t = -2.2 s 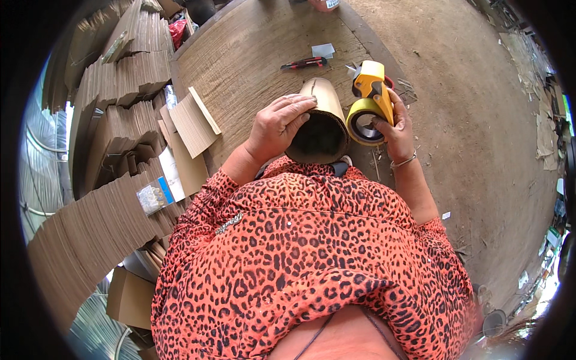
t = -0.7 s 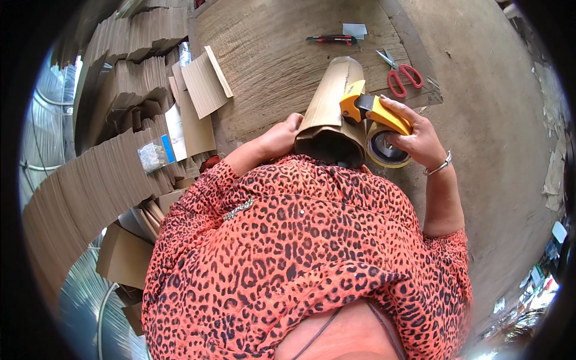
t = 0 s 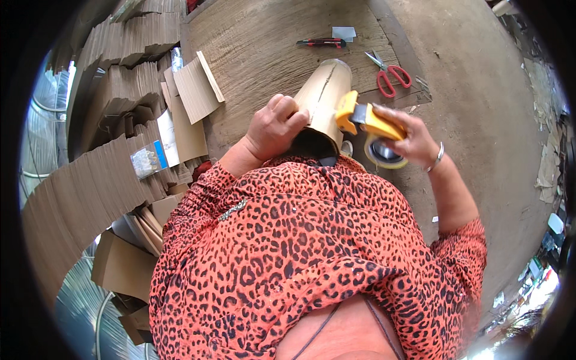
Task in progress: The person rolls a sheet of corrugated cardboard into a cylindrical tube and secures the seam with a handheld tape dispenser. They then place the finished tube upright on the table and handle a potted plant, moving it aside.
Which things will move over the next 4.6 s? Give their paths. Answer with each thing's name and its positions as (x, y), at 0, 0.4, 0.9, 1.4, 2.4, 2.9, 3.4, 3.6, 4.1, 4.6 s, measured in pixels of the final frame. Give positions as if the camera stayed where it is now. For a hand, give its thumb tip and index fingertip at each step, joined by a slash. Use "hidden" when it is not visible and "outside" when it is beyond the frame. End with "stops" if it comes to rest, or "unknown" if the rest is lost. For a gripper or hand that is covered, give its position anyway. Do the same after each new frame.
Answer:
rolled cardboard tube: (320, 106) (297, 99) (293, 104) (274, 116) (265, 114) (264, 81) (245, 75) (239, 90) (239, 129) (240, 123)
yellow tape dispenser: (373, 126) (344, 100) (345, 125) (268, 101) (320, 76) (343, 70) (354, 101) (358, 110) stops
white paper label: (344, 33) (344, 33) (344, 33) (344, 33) (344, 33) (344, 33) (344, 33) (344, 33) (344, 33) (322, 56)
left hand: (301, 121)/(305, 114) (278, 109)/(268, 98) (260, 125)/(257, 112) (248, 132)/(247, 114) (251, 148)/(256, 146) (241, 81)/(235, 68) (207, 81)/(208, 76) (197, 100)/(197, 93) (199, 133)/(201, 132) (219, 123)/(210, 106)
right hand: (382, 144)/(374, 110) (358, 108)/(341, 81) (363, 128)/(346, 103) (299, 92)/(277, 79) (351, 74)/(341, 61) (364, 77)/(370, 65) (354, 108)/(357, 91) (354, 87)/(352, 72) (369, 57)/(371, 49) (329, 54)/(321, 46)

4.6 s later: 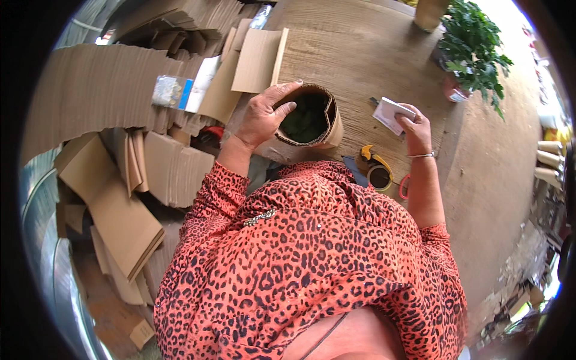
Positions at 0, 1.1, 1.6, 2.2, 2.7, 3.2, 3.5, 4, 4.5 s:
rolled cardboard tube: (309, 117) (360, 146) (351, 140) (330, 131) (395, 31) outside outside outside outside
white paper label: (392, 114) (373, 114) (367, 108) (340, 96) outside outside hidden hidden hidden
left hand: (291, 103)/(296, 84) (354, 137)/(370, 128) (345, 122)/(348, 118) (324, 98)/(325, 86) (286, 151)/(285, 142) (275, 212)/(270, 208) (272, 211)/(268, 206) (268, 220)/(265, 215) (264, 207)/(262, 202)
right hand: (396, 116)/(395, 106) (382, 117)/(385, 114) (390, 127)/(387, 113) (350, 159)/(355, 151) (390, 20)/(398, 17) outside outside (389, 166)/(391, 159) (379, 178)/(380, 164)

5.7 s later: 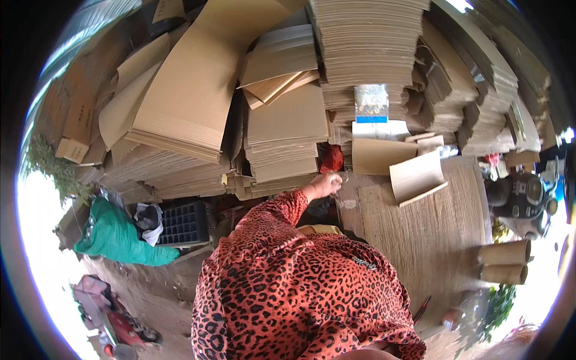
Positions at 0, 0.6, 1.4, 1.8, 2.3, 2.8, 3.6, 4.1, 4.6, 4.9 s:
long corrugated cardboard sheet: (203, 67) (203, 67) (202, 63) (243, 58) (388, 53) (287, 81) (335, 152) (299, 119) (341, 161) (387, 161)
left hand: (338, 185)/(337, 183) (185, 134)/(173, 133) (171, 117)/(170, 116) (328, 156)/(328, 142) (265, 142)/(275, 137) (207, 52)/(230, 51) (290, 124)/(282, 117) (249, 178)/(289, 176) (241, 105)/(250, 104) (248, 86)/(240, 58)
right hand: (392, 290)/(398, 288) (371, 239)/(375, 232) (381, 248)/(385, 239) (350, 192)/(362, 148) (466, 213)/(477, 171) (444, 286)/(436, 281) (444, 219)/(441, 210) (386, 196)/(385, 195) (386, 255)/(389, 251) (390, 251)/(393, 249)

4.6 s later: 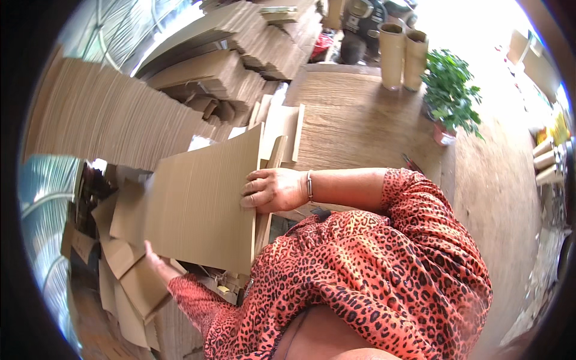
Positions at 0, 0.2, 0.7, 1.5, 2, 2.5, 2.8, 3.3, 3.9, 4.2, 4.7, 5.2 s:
long corrugated cardboard sheet: (203, 202) (186, 175) (234, 82) (318, 71) (324, 120) (333, 151) (341, 146) (341, 146) (341, 146) (296, 191) (324, 190) (333, 130)
short corrugated cardboard sheet: (286, 130) (286, 130) (286, 130) (286, 130) (276, 139) (264, 122) (285, 141) (303, 156) (300, 151) (310, 153) (318, 148) (319, 161)
left hand: (146, 240)/(153, 234) (103, 230)/(100, 224) (147, 86)/(145, 77) (261, 62)/(263, 63) (262, 161)/(257, 157) (249, 149)/(247, 148) (267, 168)/(265, 166) (264, 170)/(272, 172) (281, 190)/(282, 188) (268, 199)/(267, 204) (305, 209)/(310, 210) (310, 200)/(311, 193)
right hand: (265, 210)/(261, 206) (275, 202)/(273, 198) (296, 175)/(293, 170) (329, 83)/(324, 82) (333, 169)/(328, 168) (324, 225)/(321, 225) (314, 185)/(324, 185) (315, 162)/(314, 159) (312, 192)/(309, 181) (333, 177)/(326, 163) (335, 174)/(329, 170) (331, 189)/(323, 183)

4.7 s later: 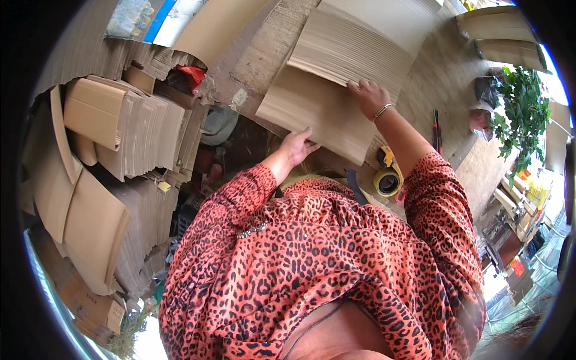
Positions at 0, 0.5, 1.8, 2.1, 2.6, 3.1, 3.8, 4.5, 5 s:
long corrugated cardboard sheet: (333, 103) (412, 45) stops
short corrugated cardboard sheet: (349, 54) (346, 74) (354, 75) (353, 72) (359, 75) (347, 73) (343, 76) (353, 79) (343, 92)
leafy plant in reddish pot: (511, 124) (511, 124) (511, 124) (511, 124) (511, 124) (511, 124) (490, 136) (458, 93) (391, 89)
left hand: (308, 127)/(312, 126) (323, 126)/(325, 116) (314, 95)/(321, 86) (315, 95)/(319, 85) (328, 98)/(327, 62) (318, 99)/(315, 58) (312, 101)/(311, 59) (321, 99)/(320, 61) (327, 94)/(323, 78)
right hand: (360, 97)/(352, 86) (349, 113)/(339, 100) (373, 120)/(373, 118) (364, 119)/(370, 117) (367, 121)/(368, 114) (471, 139)/(470, 140) (468, 152)/(462, 155) (463, 112)/(468, 109) (422, 116)/(423, 109)

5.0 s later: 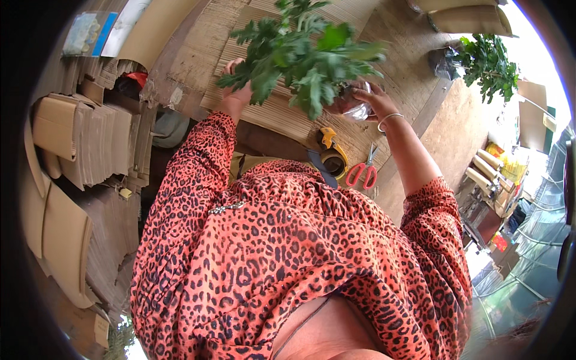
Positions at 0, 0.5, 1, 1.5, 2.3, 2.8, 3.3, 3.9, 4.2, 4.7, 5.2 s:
short corrugated cardboard sheet: (270, 76) (283, 71) (289, 60) stops
leafy plant in reddish pot: (311, 65) (296, 67) (298, 66) (295, 63) (293, 64) (292, 68) (285, 63) (293, 69) (290, 67) stops
white paper label: hidden hidden hidden hidden (280, 128) (367, 137) (376, 141) (386, 146) (386, 146) (386, 146) hidden
left hand: (253, 82)/(248, 66) (256, 82)/(253, 75) (294, 110)/(297, 102) (302, 73)/(302, 74) (270, 125)/(272, 121) (299, 127)/(300, 123) (294, 118)/(297, 95) (289, 122)/(296, 98) (287, 122)/(295, 99) (283, 118)/(291, 93) (271, 128)/(272, 106)
right hand: (353, 90)/(359, 84) (342, 83)/(360, 81) (342, 87)/(362, 80) (339, 85)/(359, 77) (338, 92)/(355, 69) (368, 133)/(376, 124) (326, 86)/(346, 71) (328, 94)/(349, 81) (326, 93)/(347, 81) (328, 92)/(346, 79) (327, 88)/(347, 77)

